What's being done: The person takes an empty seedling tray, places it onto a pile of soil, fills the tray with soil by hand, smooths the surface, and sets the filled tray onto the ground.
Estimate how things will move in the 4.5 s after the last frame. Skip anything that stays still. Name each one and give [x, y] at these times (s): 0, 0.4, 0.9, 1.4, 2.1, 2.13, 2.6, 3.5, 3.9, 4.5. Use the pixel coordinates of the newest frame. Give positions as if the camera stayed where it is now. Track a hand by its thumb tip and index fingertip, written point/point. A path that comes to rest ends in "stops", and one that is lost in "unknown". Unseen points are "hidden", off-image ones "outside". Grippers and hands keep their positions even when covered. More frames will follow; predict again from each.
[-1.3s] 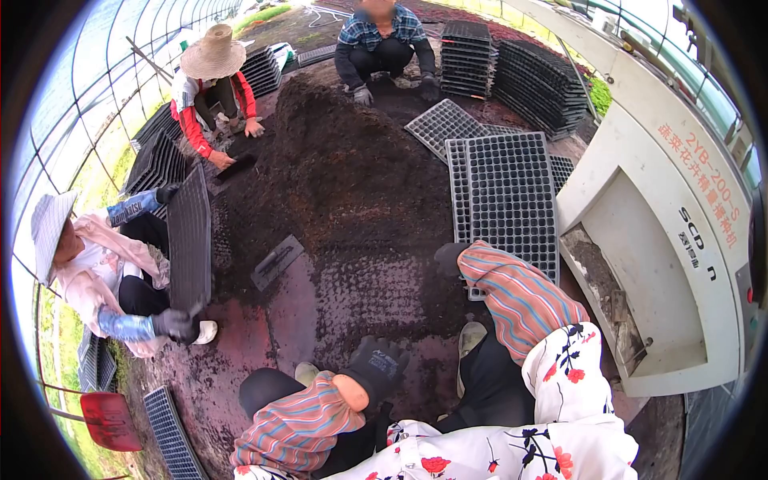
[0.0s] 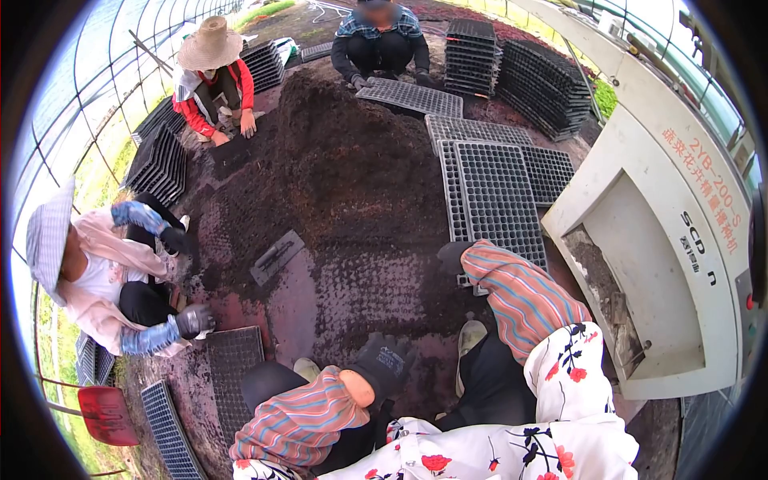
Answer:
empty black seedling tray: [500, 206] [500, 206] [500, 206] [496, 211] [492, 217] [491, 218] [481, 219] [495, 209] [507, 208] [496, 206]
left hand: [403, 376]/[405, 356] [404, 377]/[405, 356] [404, 376]/[406, 355] [400, 378]/[403, 357] [395, 378]/[394, 363] stops
right hand: [444, 270]/[446, 262] [449, 271]/[446, 262] [450, 274]/[445, 265] [460, 264]/[465, 256] [483, 254]/[490, 252] [482, 255]/[488, 252] [467, 258]/[464, 229] [460, 271]/[465, 255] [470, 252]/[475, 240] [505, 252]/[511, 245]

